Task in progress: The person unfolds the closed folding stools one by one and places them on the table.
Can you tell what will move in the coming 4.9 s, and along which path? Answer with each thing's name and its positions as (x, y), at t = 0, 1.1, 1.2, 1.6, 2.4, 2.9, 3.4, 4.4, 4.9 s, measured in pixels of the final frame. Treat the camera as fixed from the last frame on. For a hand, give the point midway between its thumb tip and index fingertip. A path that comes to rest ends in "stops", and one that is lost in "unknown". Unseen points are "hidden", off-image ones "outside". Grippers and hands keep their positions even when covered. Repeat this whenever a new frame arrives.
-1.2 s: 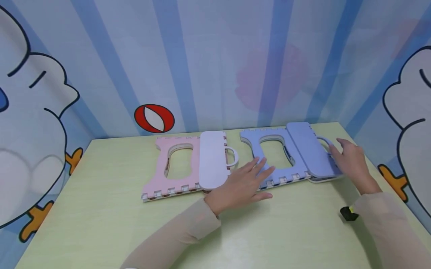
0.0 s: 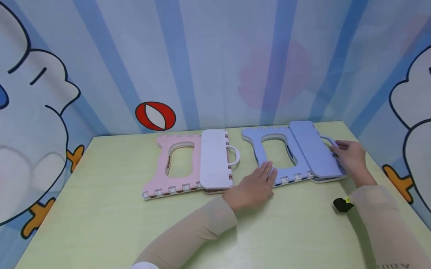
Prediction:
blue and white folding stool: (294, 154) (295, 153) (295, 152) (297, 151) (300, 147) (302, 143) (303, 139) (297, 130) (293, 129)
left hand: (270, 176) (272, 178) (271, 178) (272, 178) (274, 177) (275, 177) (276, 177) (272, 170) (270, 167)
right hand: (325, 142) (327, 140) (327, 139) (331, 136) (336, 127) (339, 120) (341, 110) (321, 92) (310, 89)

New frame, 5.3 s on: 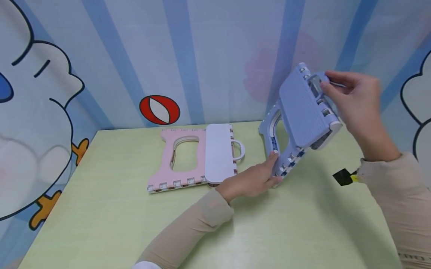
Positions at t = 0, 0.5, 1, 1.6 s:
blue and white folding stool: (296, 123) (293, 122) (289, 122) (283, 122)
right hand: (313, 83) (305, 82) (298, 82) (286, 83)

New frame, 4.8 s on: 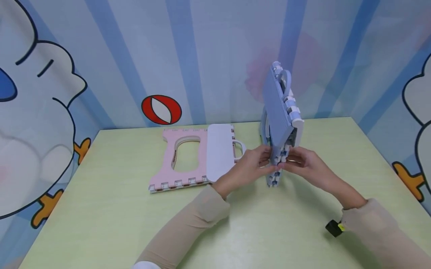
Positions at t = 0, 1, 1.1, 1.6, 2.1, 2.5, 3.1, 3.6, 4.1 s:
blue and white folding stool: (281, 123) (283, 125) (283, 124) (284, 125) (286, 126) (287, 126) (288, 126) stops
right hand: (275, 154) (281, 154) (282, 154) (287, 154) (291, 155) (295, 156) (299, 156) (303, 155) (305, 155)

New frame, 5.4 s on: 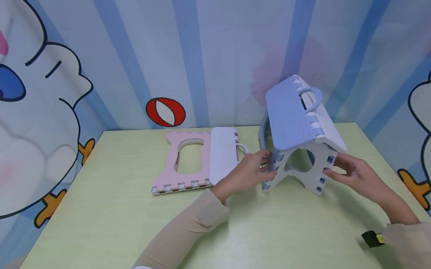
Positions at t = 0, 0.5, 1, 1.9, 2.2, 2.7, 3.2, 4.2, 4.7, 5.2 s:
left hand: (270, 162) (270, 162) (270, 163) (270, 163) (271, 164) (270, 156) (260, 133) (292, 110) (297, 113) (298, 113)
right hand: (315, 161) (317, 161) (318, 162) (320, 162) (319, 162) (322, 159) (337, 141) (313, 108) (309, 109) (310, 110)

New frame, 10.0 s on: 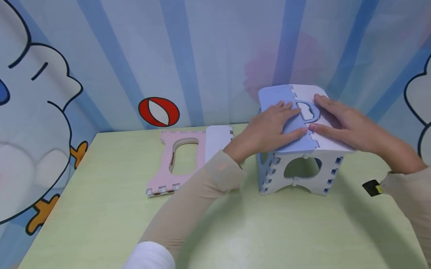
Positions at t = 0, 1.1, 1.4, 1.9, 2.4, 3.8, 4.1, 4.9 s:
left hand: (296, 120) (284, 141) (273, 153) (247, 167) (215, 169) (171, 173) (175, 178) unknown
right hand: (306, 113) (295, 139) (289, 153) (260, 167) (239, 171) (236, 149) (238, 149) (240, 148)

